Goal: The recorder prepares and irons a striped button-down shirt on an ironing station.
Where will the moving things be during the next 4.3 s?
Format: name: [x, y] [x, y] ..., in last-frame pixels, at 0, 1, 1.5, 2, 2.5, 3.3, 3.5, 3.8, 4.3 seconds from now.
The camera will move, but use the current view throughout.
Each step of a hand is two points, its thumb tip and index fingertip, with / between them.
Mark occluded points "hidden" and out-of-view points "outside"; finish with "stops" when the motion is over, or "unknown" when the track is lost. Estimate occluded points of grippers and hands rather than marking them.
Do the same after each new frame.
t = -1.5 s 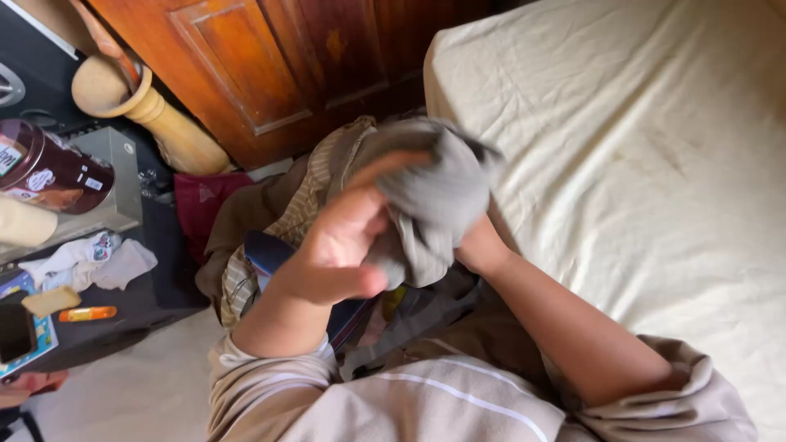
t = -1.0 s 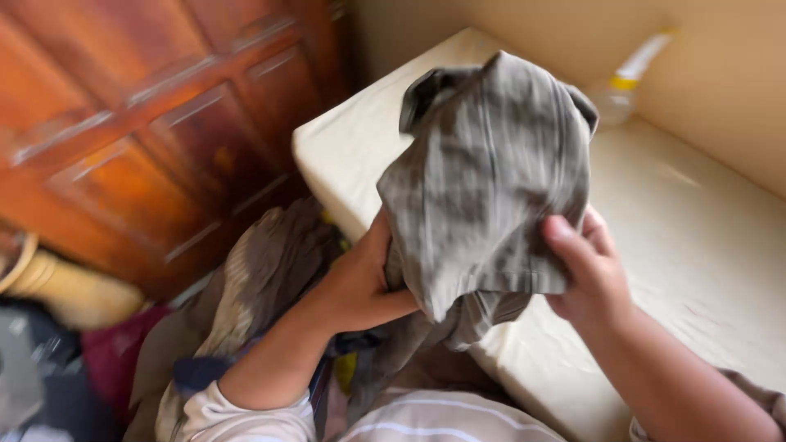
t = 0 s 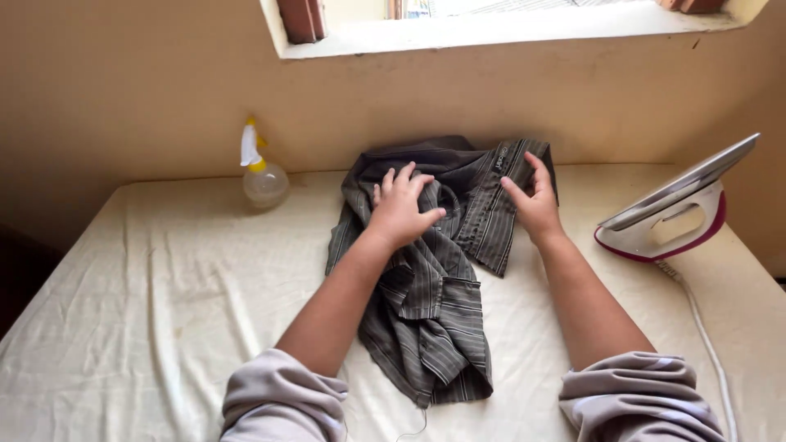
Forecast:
dark gray striped button-down shirt: [430, 252] [439, 262] [435, 248] [431, 258] [442, 248] [486, 257] [497, 258] [441, 250] [441, 247]
left hand: [442, 214]/[431, 181] [461, 213]/[471, 210] [368, 155]/[387, 160] [393, 189]/[393, 189] [520, 283]/[532, 278] [533, 339]/[584, 304] [478, 263]/[516, 222] [375, 177]/[369, 167] [374, 202]/[357, 173]
right hand: [502, 181]/[526, 152] [476, 213]/[486, 179] [529, 215]/[515, 207] [492, 222]/[484, 209] [467, 248]/[451, 237] [491, 256]/[469, 239] [493, 258]/[470, 238] [487, 225]/[475, 196] [440, 332]/[394, 281]

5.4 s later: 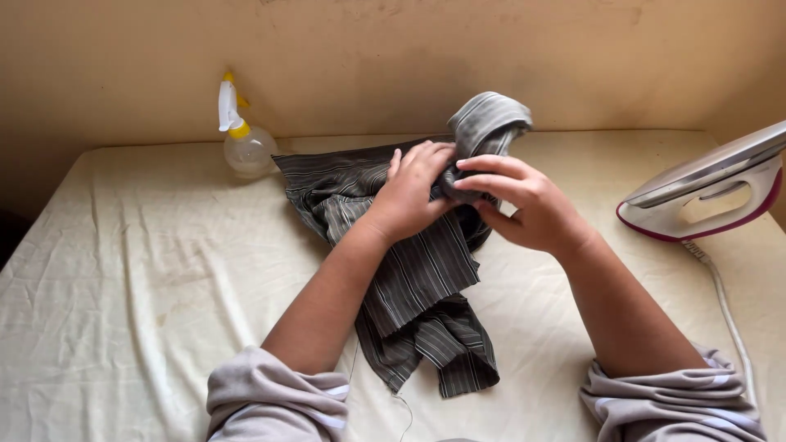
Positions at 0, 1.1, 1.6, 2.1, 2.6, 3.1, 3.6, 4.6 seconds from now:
dark gray striped button-down shirt: [415, 258] [421, 232] [420, 251] [410, 261] [437, 275] [472, 220] [454, 251] [446, 278]
left hand: [459, 205]/[457, 152] [389, 138]/[401, 120] [439, 171]/[437, 185] [441, 197]/[458, 177] [415, 185]/[427, 164] [370, 169]/[375, 148] [327, 134]/[350, 143] [349, 164]/[341, 173]
right hand: [479, 203]/[462, 185] [523, 148]/[524, 129] [522, 143]/[522, 135] [485, 237]/[467, 247] [488, 205]/[488, 177] [552, 198]/[523, 175] [553, 169]/[550, 165] [512, 187]/[536, 185]

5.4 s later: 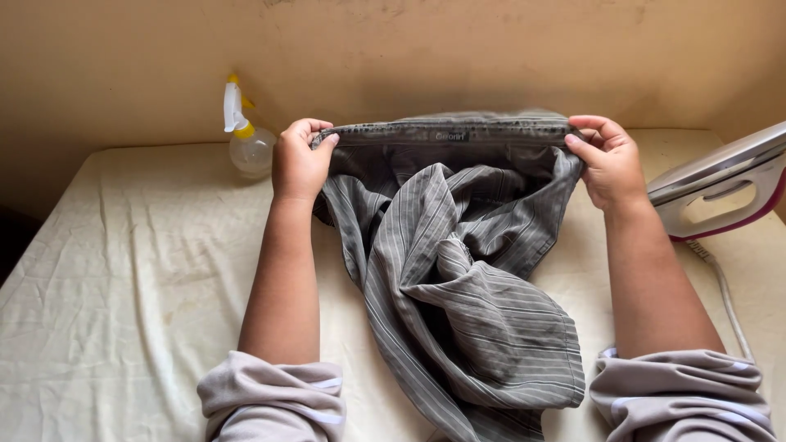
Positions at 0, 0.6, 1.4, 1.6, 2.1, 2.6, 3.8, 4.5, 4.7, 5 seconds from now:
dark gray striped button-down shirt: [452, 264] [458, 269] [448, 276] [446, 278] [445, 281] [448, 280] [459, 264] [443, 282] [446, 284] [454, 288]
left hand: [333, 140]/[332, 129] [348, 140]/[339, 136] [428, 211]/[415, 206] [429, 209]/[427, 202] [428, 220]/[423, 210] [422, 219]/[420, 197] [398, 309]/[386, 314] [458, 279]/[468, 264] [455, 271]/[459, 248] [458, 273]/[460, 242]
right hand: [565, 137]/[574, 119] [546, 140]/[556, 142] [444, 205]/[454, 204] [443, 209]/[444, 203] [447, 210]/[444, 200] [453, 201]/[452, 192] [591, 186]/[596, 182] [522, 348]/[516, 304] [579, 355]/[573, 328] outside

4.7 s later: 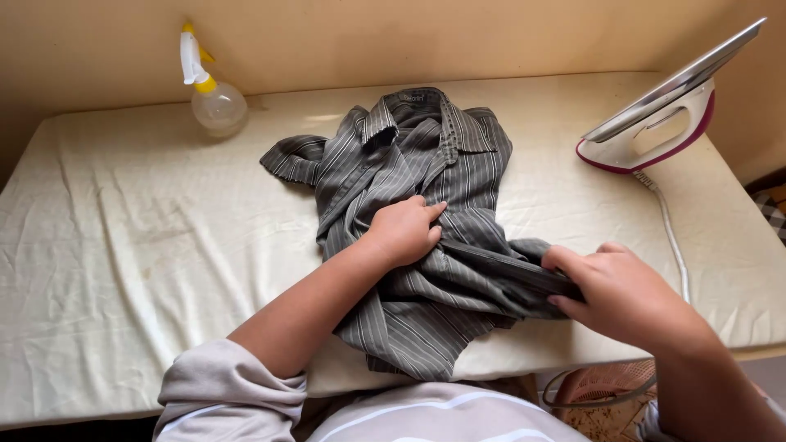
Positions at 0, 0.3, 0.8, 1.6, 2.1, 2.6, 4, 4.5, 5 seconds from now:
dark gray striped button-down shirt: [427, 242] [435, 244] [410, 231] [401, 214] [401, 211] [389, 207] [383, 220] [403, 220] [416, 216]
left hand: [436, 228]/[440, 205] [439, 230]/[440, 198] [331, 232]/[315, 237] [370, 228]/[365, 226] [362, 225]/[340, 201] [320, 192]/[331, 173] [389, 256]/[371, 255] [401, 228]/[365, 241] [403, 141]/[397, 139]
right hand: [560, 303]/[555, 278] [537, 430]/[506, 419] [402, 172]/[377, 115] [380, 94]/[367, 81] [401, 121]/[375, 82] [406, 266]/[386, 235] [395, 288]/[405, 274] [420, 169]/[423, 171] [415, 148]/[424, 143]

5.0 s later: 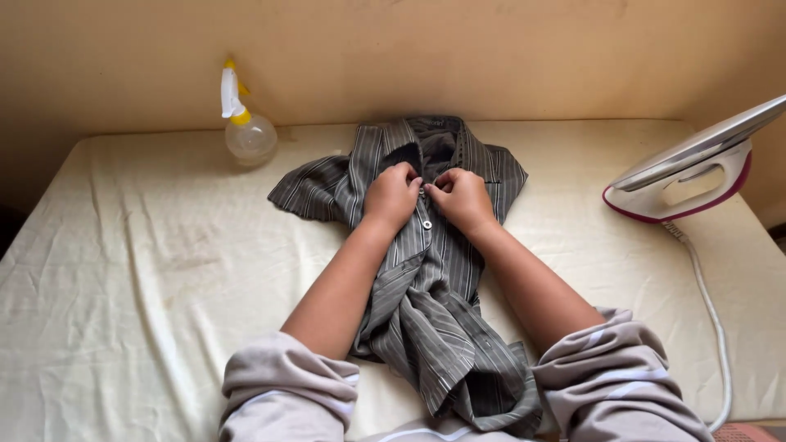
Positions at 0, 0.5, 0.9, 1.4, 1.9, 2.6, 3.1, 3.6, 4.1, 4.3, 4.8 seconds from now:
left hand: [419, 184]/[413, 182] [422, 200]/[417, 196] [421, 191]/[423, 188] [422, 190]/[425, 184] [421, 191]/[427, 184] [425, 187]/[422, 178] [423, 193]/[424, 187] [426, 190]/[427, 177] [416, 201]/[430, 161] [415, 197]/[421, 143] [417, 216]/[424, 173]
right hand: [431, 192]/[439, 187] [441, 195]/[445, 194] [439, 190]/[442, 179] [438, 192]/[438, 184] [447, 189]/[440, 185] [429, 201]/[432, 184] [434, 194]/[436, 189] [443, 183]/[441, 181] [424, 221]/[446, 220] [440, 192]/[442, 191] [439, 203]/[442, 197]

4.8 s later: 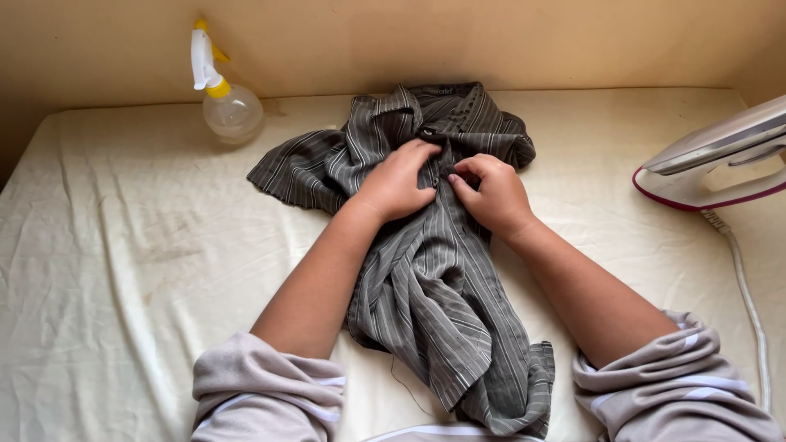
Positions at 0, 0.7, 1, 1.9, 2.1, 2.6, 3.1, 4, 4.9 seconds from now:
left hand: [430, 193]/[437, 147] [432, 179]/[433, 177] [432, 174]/[433, 170] [437, 175]/[439, 164] [436, 177]/[437, 163] [448, 179]/[441, 167] [438, 175]/[438, 166] [440, 170]/[439, 166] [438, 164]/[429, 153]

